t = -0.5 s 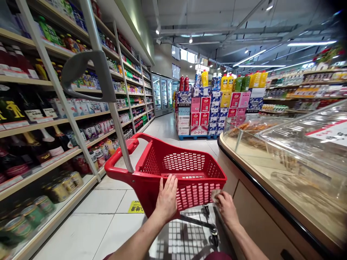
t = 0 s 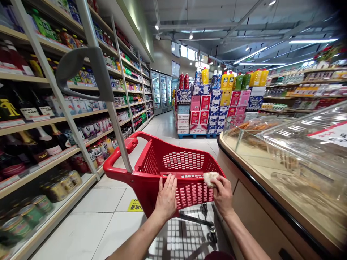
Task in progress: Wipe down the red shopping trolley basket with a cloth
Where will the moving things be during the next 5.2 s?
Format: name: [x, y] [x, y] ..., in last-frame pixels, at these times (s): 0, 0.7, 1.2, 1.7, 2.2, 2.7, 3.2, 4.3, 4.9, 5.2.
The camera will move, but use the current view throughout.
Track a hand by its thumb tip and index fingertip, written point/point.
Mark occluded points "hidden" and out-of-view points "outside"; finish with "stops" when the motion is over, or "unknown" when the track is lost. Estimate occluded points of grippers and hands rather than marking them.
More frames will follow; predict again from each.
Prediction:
red shopping trolley: [171, 173] [167, 174] [162, 180] [160, 182] [160, 179] [156, 180] [158, 171] [153, 168] [149, 171] [150, 165]
white cloth: [210, 178] [181, 181] [160, 195] [129, 184] [110, 149] [115, 123] [130, 120] [171, 160] [163, 158] [153, 149]
left hand: [175, 195]/[177, 179] [164, 197]/[168, 179] [143, 199]/[148, 181] [116, 189]/[122, 171] [107, 185]/[115, 166] [117, 187]/[122, 167] [133, 187]/[138, 172] [172, 164]/[175, 154] [162, 164]/[166, 159] [159, 156]/[159, 151]
right hand: [214, 189]/[210, 185] [185, 194]/[180, 190] [165, 196]/[160, 197] [135, 191]/[128, 190] [113, 147]/[108, 148] [124, 134]/[115, 129] [138, 124]/[131, 119] [176, 152]/[174, 149] [175, 159]/[176, 150] [175, 158]/[176, 148]

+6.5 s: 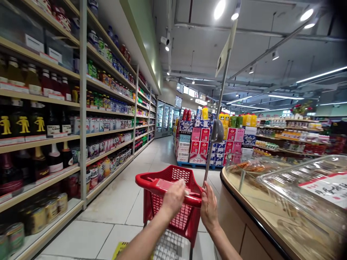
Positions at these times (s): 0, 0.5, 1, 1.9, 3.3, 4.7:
red shopping trolley: [172, 199] [171, 197] [172, 198] [185, 199] [186, 197] [182, 197]
white cloth: [182, 185] [182, 185] [184, 189] [170, 187] [189, 187] [182, 193]
left hand: [184, 192]/[189, 186] [182, 192]/[185, 186] [179, 194]/[185, 188] [171, 189]/[176, 185] [191, 199]/[187, 178] [175, 204]/[173, 186]
right hand: [204, 195]/[205, 183] [196, 194]/[195, 183] [199, 194]/[199, 183] [218, 196]/[215, 188] [196, 192]/[191, 181] [190, 198]/[185, 188]

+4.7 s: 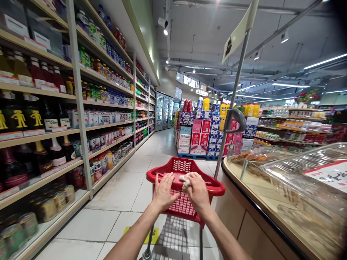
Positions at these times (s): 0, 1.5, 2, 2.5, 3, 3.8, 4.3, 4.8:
white cloth: [185, 183] [200, 179] [186, 179] [180, 180] [192, 179] [192, 180] [208, 179] [211, 180]
left hand: [178, 194]/[176, 177] [175, 172]/[172, 165] [172, 181]/[172, 173] [174, 183]/[174, 175] stops
right hand: [193, 187]/[188, 178] [202, 185]/[196, 179] [191, 186]/[184, 178] [188, 188]/[181, 180] [198, 189]/[191, 180] [199, 189]/[194, 179] [209, 184]/[203, 177] [213, 186]/[206, 178]

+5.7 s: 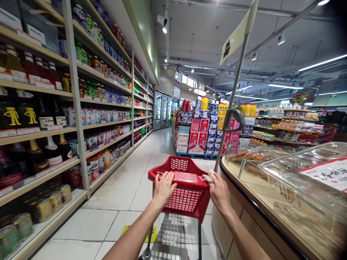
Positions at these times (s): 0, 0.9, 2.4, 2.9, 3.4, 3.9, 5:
white cloth: [208, 177] [191, 177] [187, 173] [188, 171] [180, 170] [168, 167] [172, 170]
left hand: [175, 183]/[176, 173] [175, 185]/[178, 175] [188, 180]/[192, 173] [189, 178]/[193, 179] [182, 177]/[189, 177] [173, 172]/[178, 168] [173, 177]/[178, 175]
right hand: [207, 182]/[201, 173] [197, 183]/[190, 174] [201, 178]/[200, 169] [205, 183]/[198, 178] [206, 182]/[199, 177] [206, 177]/[204, 167] [209, 183]/[207, 173]

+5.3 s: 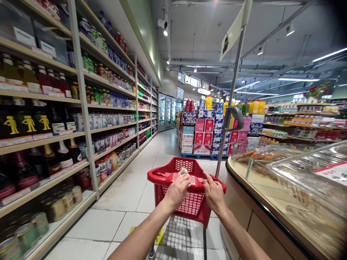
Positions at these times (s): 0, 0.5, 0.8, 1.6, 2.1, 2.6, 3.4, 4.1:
white cloth: [184, 175] [189, 174] [188, 172] [197, 176] [179, 172] [157, 172] [182, 173] [199, 180]
left hand: [180, 182]/[186, 179] [185, 183]/[192, 179] [186, 181]/[193, 180] [192, 183]/[199, 182] [177, 180]/[184, 176] [164, 175]/[170, 171] [186, 181]/[190, 171] [171, 190]/[171, 173]
right hand: [205, 181]/[203, 172] [207, 182]/[204, 174] [205, 178]/[203, 169] [209, 178]/[208, 168] [211, 178]/[210, 169] [210, 180]/[208, 171] [205, 179]/[202, 168] [204, 182]/[199, 181]

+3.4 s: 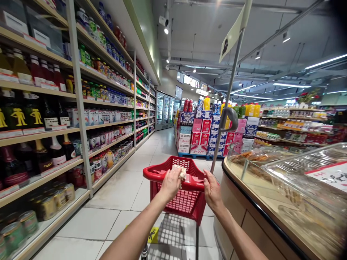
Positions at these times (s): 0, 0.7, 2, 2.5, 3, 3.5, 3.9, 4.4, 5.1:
white cloth: [181, 173] [198, 180] [201, 179] [192, 181] [185, 185] [205, 185] [210, 183] [211, 181] [216, 174]
left hand: [185, 181]/[189, 171] [169, 189]/[170, 172] [176, 186]/[175, 176] [177, 186]/[176, 176] [177, 185]/[176, 175] [177, 186]/[176, 176] [177, 186]/[176, 176] [180, 186]/[178, 176] [182, 196]/[177, 180]
right hand: [204, 179]/[201, 168] [203, 182]/[198, 181] [207, 184]/[199, 177] [202, 188]/[193, 181] [197, 189]/[190, 185] [209, 188]/[203, 183] [213, 188]/[207, 182] [212, 187]/[205, 180] [220, 181]/[213, 176]

